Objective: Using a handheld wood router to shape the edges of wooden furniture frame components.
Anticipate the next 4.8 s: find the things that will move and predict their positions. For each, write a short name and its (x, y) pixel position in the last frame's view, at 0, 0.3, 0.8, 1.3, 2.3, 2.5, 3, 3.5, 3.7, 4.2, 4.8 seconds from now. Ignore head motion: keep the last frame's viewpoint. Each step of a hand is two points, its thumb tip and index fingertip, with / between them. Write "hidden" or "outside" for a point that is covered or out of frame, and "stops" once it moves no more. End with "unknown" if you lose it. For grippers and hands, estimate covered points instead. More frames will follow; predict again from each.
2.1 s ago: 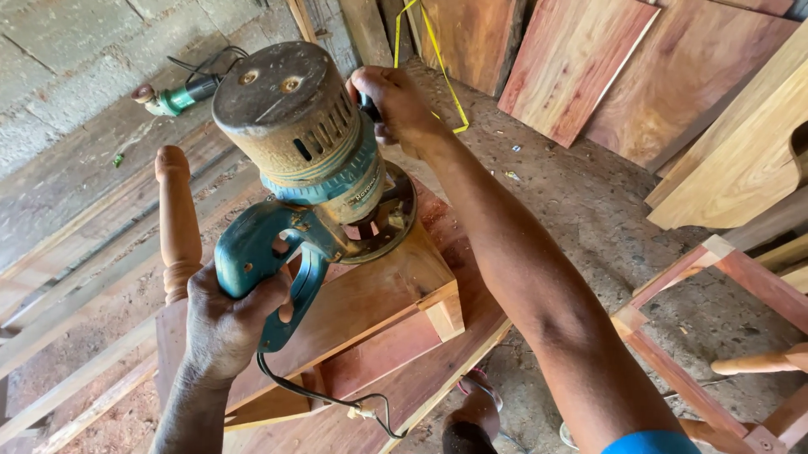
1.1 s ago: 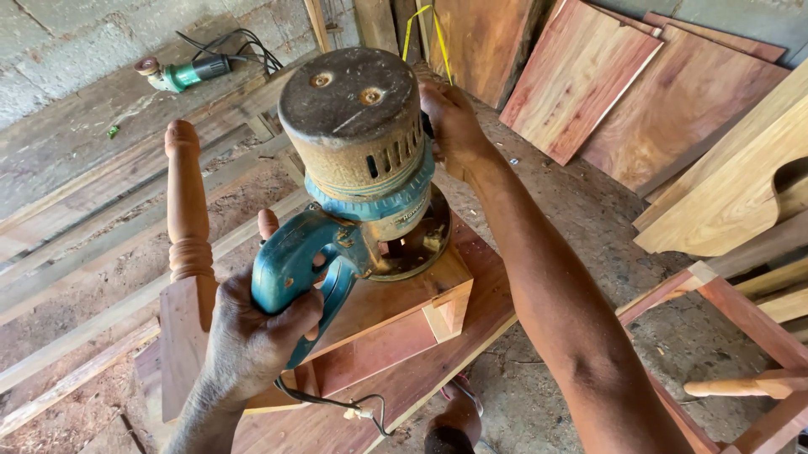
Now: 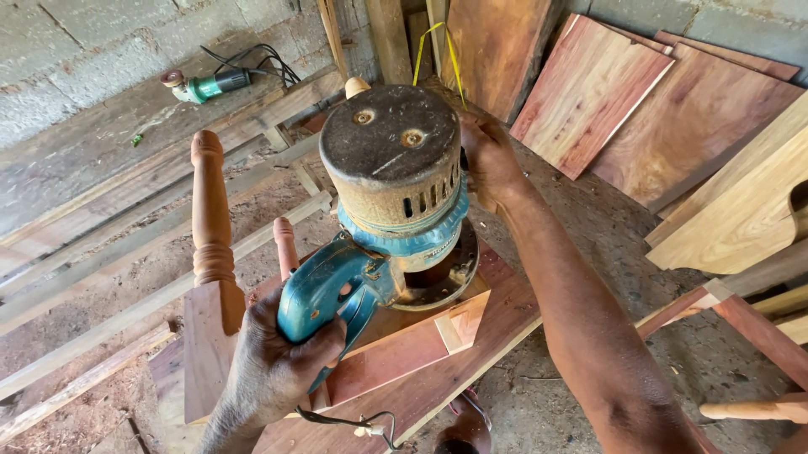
left hand: (336, 329)/(343, 291) (337, 329)/(343, 292) (330, 337)/(334, 302) (326, 340)/(330, 304) (311, 342)/(315, 304) (306, 347)/(313, 306) (291, 356)/(295, 318) (262, 378)/(267, 338) (255, 378)/(260, 342) (235, 388)/(238, 348) (230, 389)/(233, 350)
right hand: (453, 113)/(433, 121) (456, 114)/(438, 125) (443, 113)/(420, 113) (443, 113)/(424, 109) (425, 119)/(405, 132) (423, 122)/(400, 134) (405, 127)/(386, 138) (378, 136)/(363, 138) (374, 137)/(361, 141) (345, 141)/(333, 150) (329, 147)/(329, 168)

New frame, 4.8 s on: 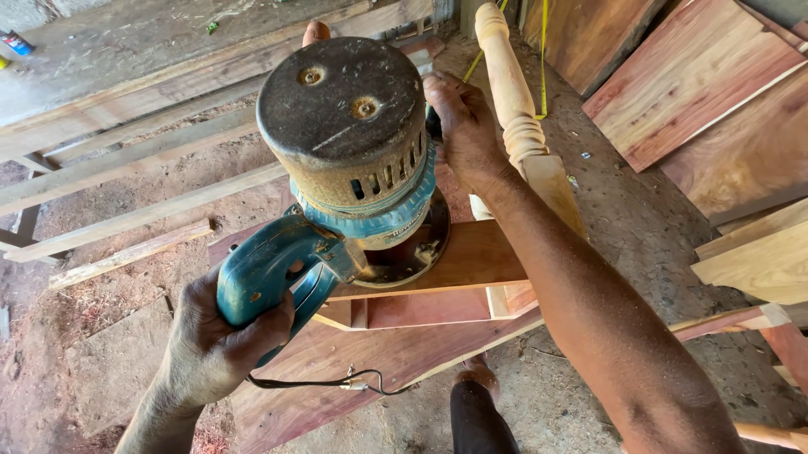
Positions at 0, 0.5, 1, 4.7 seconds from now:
left hand: (285, 310)/(292, 273) (284, 311)/(290, 276) (279, 313)/(285, 276) (252, 259)/(224, 217)

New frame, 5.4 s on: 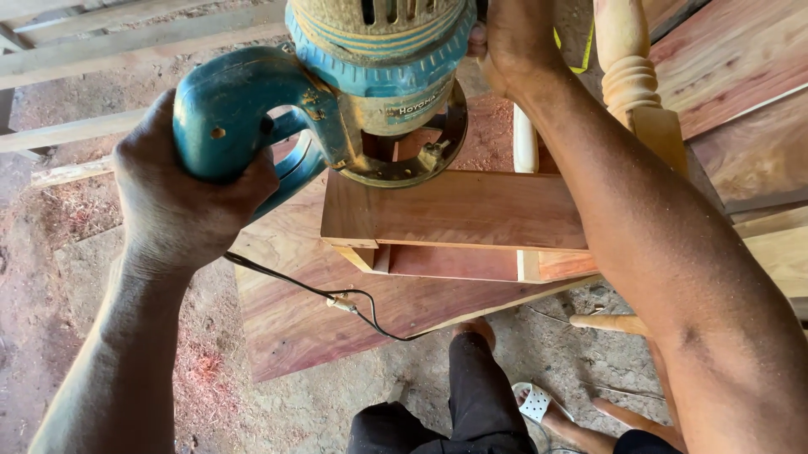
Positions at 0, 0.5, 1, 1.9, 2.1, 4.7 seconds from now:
left hand: (268, 147)/(236, 90) (266, 143)/(234, 96) (262, 146)/(236, 101) (268, 147)/(250, 100) (270, 140)/(253, 92) (208, 446)/(144, 370)

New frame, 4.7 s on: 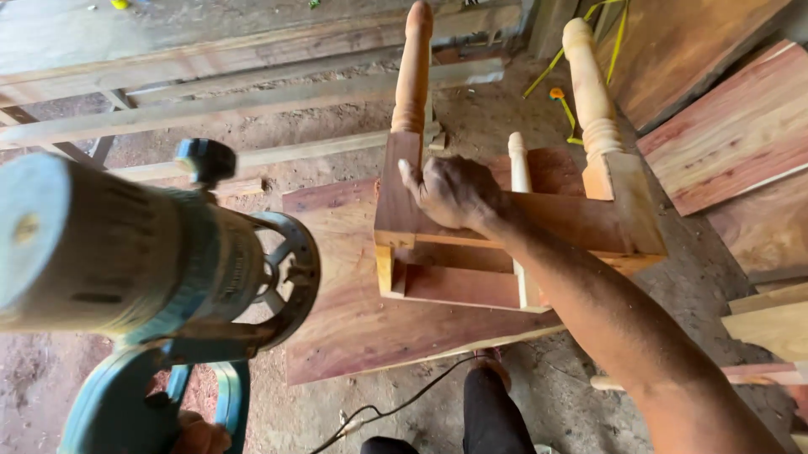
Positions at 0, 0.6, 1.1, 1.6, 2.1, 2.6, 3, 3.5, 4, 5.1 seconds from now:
left hand: (242, 434)/(202, 369) (300, 327)/(269, 277) (308, 315)/(294, 270) (312, 324)/(300, 291) (310, 330)/(297, 293) (314, 326)/(301, 298) (314, 327)/(303, 297) (313, 327)/(301, 296) (306, 325)/(295, 300) (311, 303)/(302, 272)
right hand: (401, 168)/(435, 199) (370, 99)/(351, 106) (388, 97)/(369, 106) (384, 111)/(375, 126) (389, 120)/(381, 132) (389, 120)/(382, 133) (388, 121)/(380, 132) (385, 122)/(375, 131) (383, 122)/(382, 139) (402, 103)/(394, 125)

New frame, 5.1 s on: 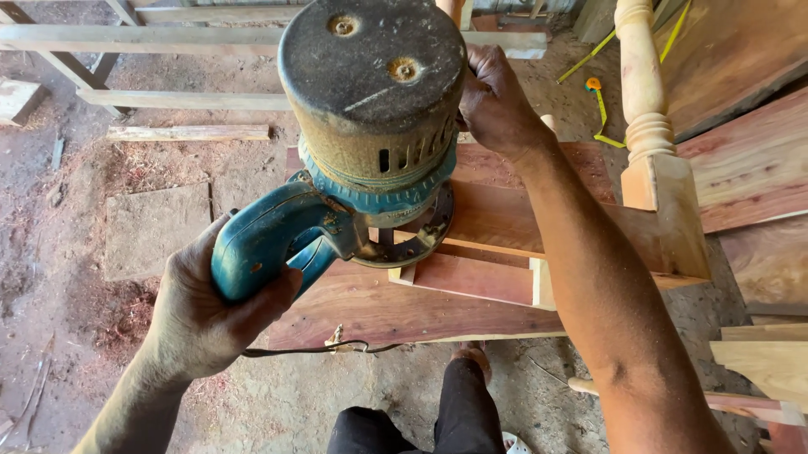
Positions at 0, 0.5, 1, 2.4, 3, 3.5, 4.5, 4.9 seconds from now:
left hand: (291, 280)/(285, 243) (282, 271)/(279, 234) (281, 263)/(277, 230) (276, 239)/(274, 209) (274, 225)/(277, 186) (279, 219)/(279, 188) (290, 216)/(293, 184) (299, 214)/(295, 185)
right hand: (434, 58)/(420, 83) (443, 56)/(427, 79) (441, 49)/(431, 77) (447, 44)/(440, 62) (452, 44)/(443, 60) (451, 28)/(444, 35) (453, 16)/(442, 36) (453, 11)/(450, 43)

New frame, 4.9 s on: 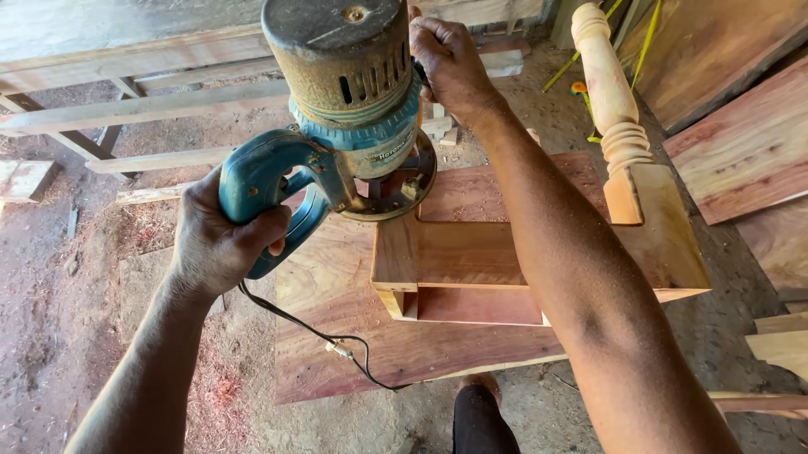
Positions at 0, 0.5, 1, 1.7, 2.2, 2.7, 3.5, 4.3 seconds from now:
left hand: (291, 209)/(286, 185) (293, 209)/(288, 185) (294, 216)/(297, 184) (298, 225)/(296, 189) (261, 187)/(291, 186) (253, 183)/(297, 193) (246, 200)/(289, 201) (244, 222)/(288, 218)
right hand: (410, 29)/(412, 56) (413, 30)/(414, 56) (421, 36)/(417, 58) (416, 32)/(411, 58) (416, 28)/(401, 49) (411, 40)/(399, 57) (399, 54)/(389, 72) (398, 69)/(392, 92)

